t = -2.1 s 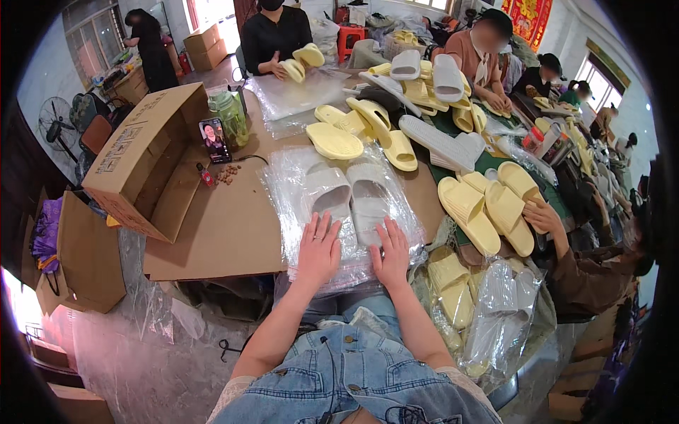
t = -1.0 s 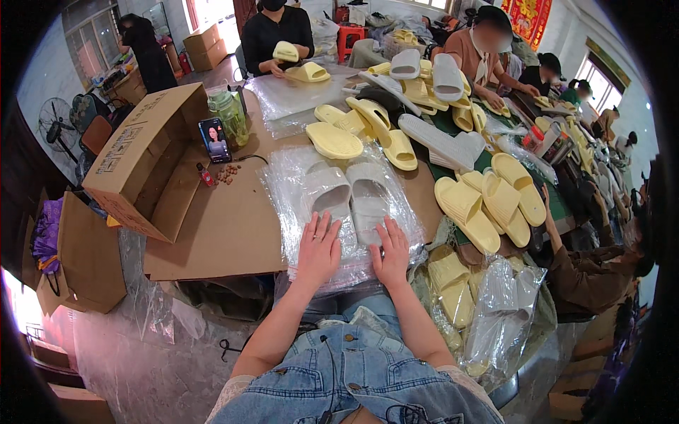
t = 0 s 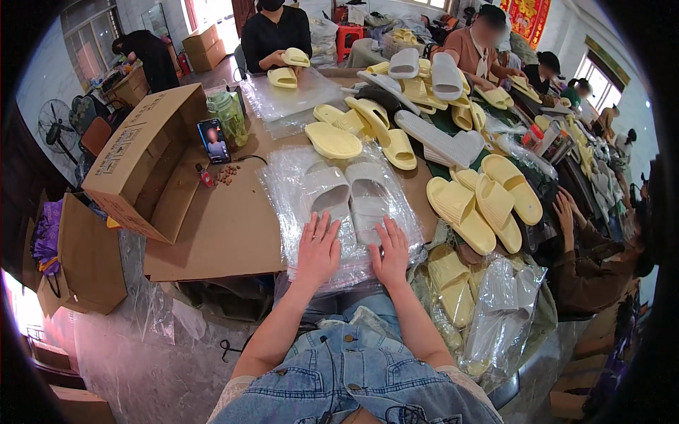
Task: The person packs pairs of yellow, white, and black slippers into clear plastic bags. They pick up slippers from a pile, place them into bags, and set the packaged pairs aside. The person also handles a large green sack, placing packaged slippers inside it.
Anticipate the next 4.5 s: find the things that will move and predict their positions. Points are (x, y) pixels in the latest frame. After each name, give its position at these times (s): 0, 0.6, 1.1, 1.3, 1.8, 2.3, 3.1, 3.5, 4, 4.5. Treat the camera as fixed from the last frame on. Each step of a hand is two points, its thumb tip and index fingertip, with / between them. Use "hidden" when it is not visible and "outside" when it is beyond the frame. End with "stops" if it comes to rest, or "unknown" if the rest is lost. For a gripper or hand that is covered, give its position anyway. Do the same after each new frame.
bagged pair of white slippers: (348, 204) (348, 204) (346, 203) (346, 203) (348, 206) (358, 214) (498, 300) (484, 305) (469, 291) (464, 294)
large green woven sack: (483, 313) (483, 313) (483, 313) (483, 313) (483, 313) (483, 313) (483, 313) (474, 318) (475, 311) (467, 311)
left hand: (336, 242)/(336, 223) (336, 241)/(336, 223) (335, 242)/(331, 220) (336, 242)/(326, 218) (307, 221)/(300, 207) (302, 217)/(305, 214) (358, 249)/(357, 235) (400, 323)/(405, 320) (420, 344)/(432, 342) (378, 290)/(383, 273)
right hand: (373, 245)/(379, 225) (365, 228)/(374, 213) (339, 198)/(355, 195) (342, 198)/(352, 198) (338, 200)/(356, 194) (351, 201)/(360, 200) (507, 311)/(513, 305) (468, 332)/(474, 320) (433, 305)/(433, 299) (440, 276)/(441, 274)

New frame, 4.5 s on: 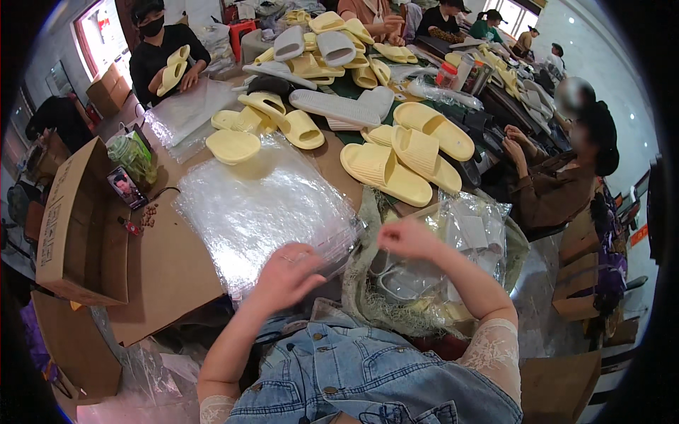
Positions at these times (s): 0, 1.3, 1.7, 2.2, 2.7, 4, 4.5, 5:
pair of yellow slippers: (430, 145) (262, 227) (271, 227) (266, 223) (285, 221) (323, 289) (297, 254) (266, 220)
left hand: (320, 280)/(318, 262) (266, 260)/(260, 240) (266, 263)/(258, 243) (268, 263)/(256, 240) (269, 262)/(260, 239) (259, 239)/(256, 235) (289, 251)/(290, 242) (283, 269)/(288, 256)
right hand: (384, 242)/(385, 240) (250, 254)/(252, 249) (278, 240)/(288, 227) (266, 217)/(267, 201) (292, 217)/(296, 207) (332, 277)/(316, 267) (296, 245)/(309, 242) (267, 212)/(281, 213)

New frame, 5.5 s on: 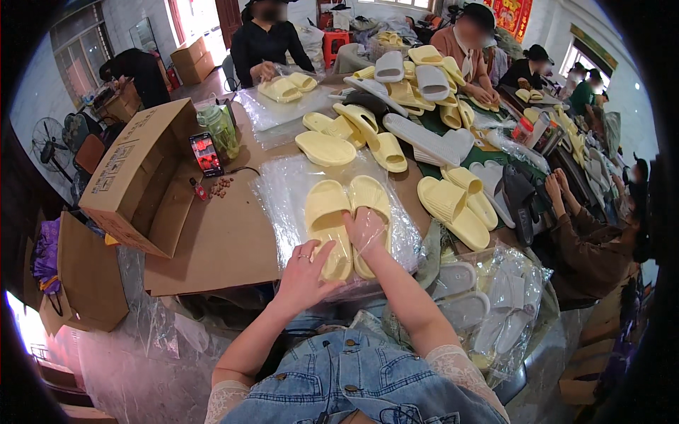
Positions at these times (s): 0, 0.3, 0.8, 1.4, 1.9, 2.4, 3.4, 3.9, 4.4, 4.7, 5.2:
left hand: (337, 280)/(333, 245) (323, 272)/(315, 238) (307, 270)/(310, 244) (309, 309)/(318, 288) (306, 296)/(306, 291) (299, 285)/(307, 276) (292, 246)/(297, 250) (303, 247)/(305, 256) (301, 249)/(304, 257) (327, 256)/(317, 230) (331, 271)/(332, 243)
right hand: (346, 216)/(358, 219) (348, 218)/(361, 224) (350, 209)/(362, 217) (414, 270)/(400, 253) (410, 271)/(402, 263) (418, 248)/(416, 251) (426, 224)/(423, 229) (407, 232)/(411, 224) (355, 269)/(355, 242) unknown

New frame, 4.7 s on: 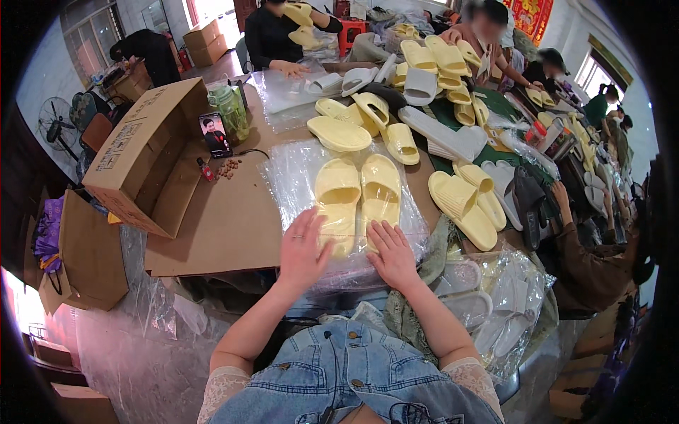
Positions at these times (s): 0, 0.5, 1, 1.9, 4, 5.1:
pair of yellow slippers: (359, 204) (358, 203) (354, 199) (362, 213) (467, 314) (475, 308)
clear plastic bag: (354, 204) (354, 203) (352, 199) (362, 213) (469, 314) (475, 308)
pair of black slippers: hidden hidden hidden hidden (514, 204) (492, 169)
left hand: (332, 244)/(323, 216) (335, 260)/(337, 231) (336, 263)/(338, 233) (336, 264)/(318, 221) (327, 258)/(325, 235) (329, 261)/(324, 237)

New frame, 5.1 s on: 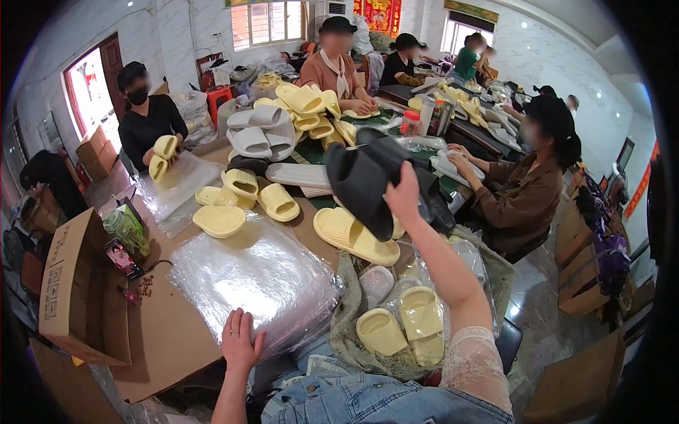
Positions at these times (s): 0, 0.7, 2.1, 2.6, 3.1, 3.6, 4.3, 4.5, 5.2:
pair of black slippers: (366, 185) (264, 276) (268, 278) (331, 260) (328, 349) (327, 325) (326, 316) (316, 322) (261, 297)
left hand: (262, 334)/(247, 316) (263, 333)/(247, 315) (266, 333)/(249, 316) (267, 335)/(256, 316) (259, 321)/(257, 317) (264, 320)/(263, 314) (259, 320)/(259, 312) (266, 323)/(266, 316) (261, 347)/(265, 346)
right hand: (388, 180)/(399, 169) (254, 278)/(269, 248) (255, 274)/(269, 268) (344, 257)/(352, 257) (333, 333)/(318, 324) (327, 319)/(345, 313) (328, 315)/(349, 309) (314, 318)/(331, 311) (252, 289)/(268, 288)

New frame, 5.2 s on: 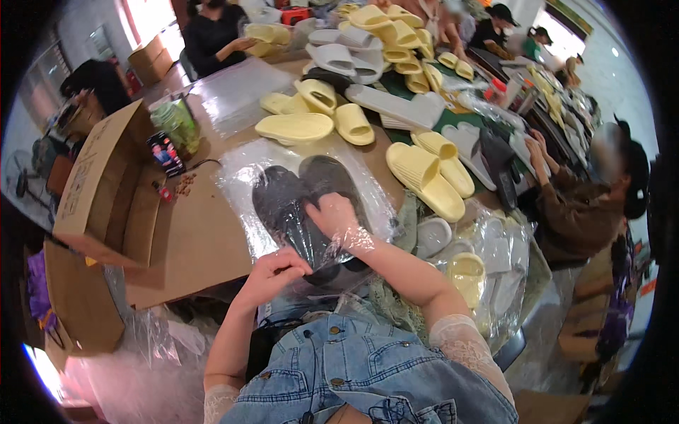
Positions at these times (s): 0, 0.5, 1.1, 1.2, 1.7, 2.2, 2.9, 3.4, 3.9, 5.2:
pair of black slippers: (310, 217) (314, 194) (316, 200) stops
clear plastic bag: (308, 212) (306, 194) (307, 200) stops
large green woven sack: (458, 273) (458, 273) (458, 273) (458, 273) (464, 275) (453, 276) (461, 268) (450, 278) (464, 272) (482, 285)
left hand: (301, 272)/(306, 272) (286, 253)/(287, 250) (286, 258)/(280, 251) (299, 266)/(294, 257) (370, 314)/(391, 296) (385, 324)/(394, 322) (394, 276)/(399, 275) (383, 312)/(389, 305) (394, 326)/(401, 317) (383, 324)/(386, 314)
right hand: (305, 207)/(321, 209) (317, 237)/(321, 200) (394, 206)/(400, 186) (392, 207)/(397, 186) (516, 302)/(529, 291) (460, 364)/(463, 358) (497, 314)/(491, 323) (549, 281)/(531, 283) (575, 263)/(571, 262) (467, 338)/(464, 335)

